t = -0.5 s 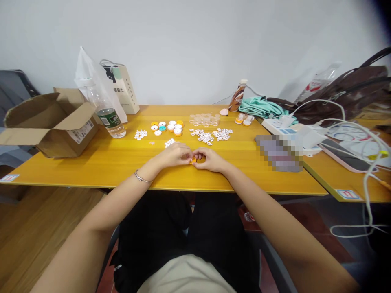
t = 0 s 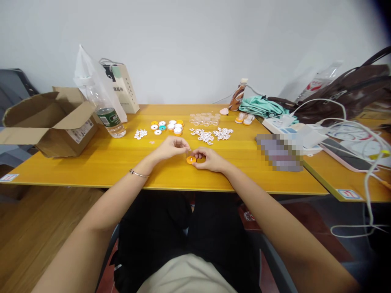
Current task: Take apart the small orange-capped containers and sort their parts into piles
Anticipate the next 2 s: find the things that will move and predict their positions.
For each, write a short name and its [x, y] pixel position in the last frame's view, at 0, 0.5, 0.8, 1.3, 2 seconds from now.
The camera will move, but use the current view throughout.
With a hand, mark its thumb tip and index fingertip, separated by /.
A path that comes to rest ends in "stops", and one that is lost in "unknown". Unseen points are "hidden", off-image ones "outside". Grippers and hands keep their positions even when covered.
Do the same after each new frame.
orange round cap: [191, 160] [191, 159] [191, 159] [193, 152] [157, 131]
small white plastic pin: [190, 151] [146, 133] hidden hidden hidden
left hand: [190, 150]/[189, 150] [147, 137]/[146, 138] [151, 143]/[149, 144] [188, 155]/[194, 151] [157, 131]/[155, 134]
right hand: [194, 164]/[191, 157] [193, 164]/[191, 158] [192, 163]/[191, 157] [194, 154]/[193, 150] [197, 145]/[194, 143]

